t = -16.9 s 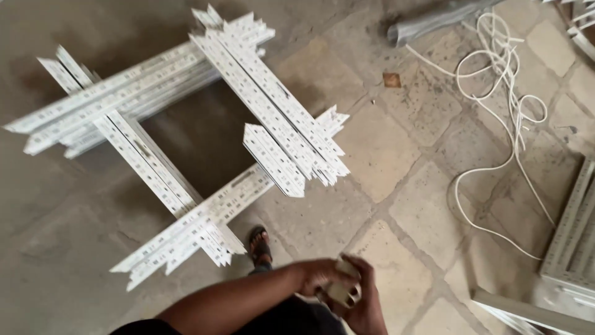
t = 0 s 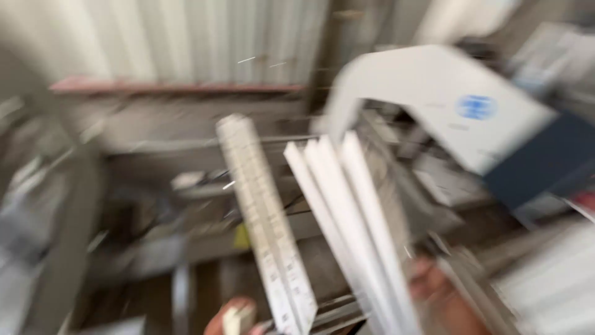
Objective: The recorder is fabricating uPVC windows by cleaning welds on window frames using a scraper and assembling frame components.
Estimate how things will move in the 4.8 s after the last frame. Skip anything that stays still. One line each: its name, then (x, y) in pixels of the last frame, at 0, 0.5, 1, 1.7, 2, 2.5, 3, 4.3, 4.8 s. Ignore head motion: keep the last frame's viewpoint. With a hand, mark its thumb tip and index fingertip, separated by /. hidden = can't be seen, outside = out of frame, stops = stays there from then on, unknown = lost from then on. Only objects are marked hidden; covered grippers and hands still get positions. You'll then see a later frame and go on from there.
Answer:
short white uPVC profile: (333, 233) outside outside outside outside outside outside outside outside
short white uPVC profile with printed film: (372, 228) hidden hidden outside outside outside outside outside outside

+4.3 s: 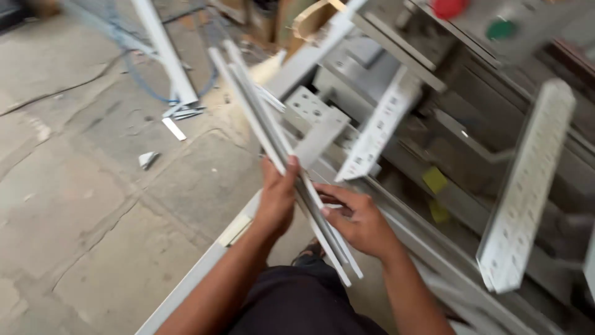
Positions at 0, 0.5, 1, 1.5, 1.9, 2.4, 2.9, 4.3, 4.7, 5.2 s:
short white uPVC profile: (282, 163) (274, 160) (268, 154) (261, 171) (245, 161) (260, 192) (272, 203) (284, 185) (294, 190) (296, 191)
short white uPVC profile with printed film: (379, 126) (379, 126) (379, 126) (388, 124) (404, 102) (437, 105) stops
small cream plastic block: (310, 182) (310, 182) (310, 182) (310, 182) (310, 182) (310, 182) (331, 190) hidden hidden hidden
left hand: (291, 161)/(287, 156) (282, 157)/(277, 151) (275, 157)/(272, 155) (261, 161)/(264, 157) (250, 163)/(253, 153) (237, 140)/(229, 125) (266, 173)/(260, 142) (288, 172)/(276, 145) (305, 182)/(293, 156) (307, 184)/(294, 153)
right hand: (323, 211)/(315, 187) (328, 234)/(317, 195) (325, 227)/(336, 212) (372, 152)/(379, 150) (374, 126)/(380, 123) (316, 215)/(306, 194) (311, 181)/(325, 165) (306, 243)/(312, 227) (319, 235)/(321, 215) (313, 240)/(322, 215)

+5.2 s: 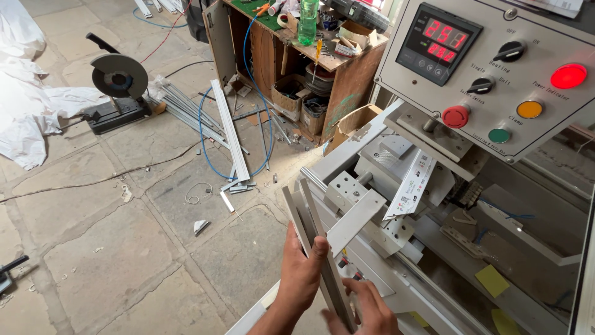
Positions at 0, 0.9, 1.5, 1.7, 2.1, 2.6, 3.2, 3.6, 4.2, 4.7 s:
short white uPVC profile: (319, 253) (346, 265) (347, 266) (348, 269) (349, 268) (346, 267) (347, 266) (345, 265) (349, 268) (371, 275)
small cream plastic block: hidden (443, 275) (468, 246) (457, 259) (444, 261) (451, 258) (457, 260) (451, 257) (449, 262) (437, 269)
left hand: (322, 239)/(318, 220) (348, 257)/(334, 212) (357, 266)/(338, 218) (357, 266)/(337, 220) (358, 264)/(340, 219) (356, 261)/(338, 221) (355, 262)/(335, 220) (358, 261)/(339, 222) (359, 265)/(343, 222) (357, 277)/(365, 241)
right hand: (336, 306)/(345, 281) (398, 322)/(413, 261) (400, 312)/(424, 264) (407, 302)/(423, 265) (403, 300)/(415, 270) (407, 303)/(417, 277) (460, 283)/(427, 257) (453, 282)/(430, 258) (412, 292)/(443, 280) (378, 295)/(398, 289)

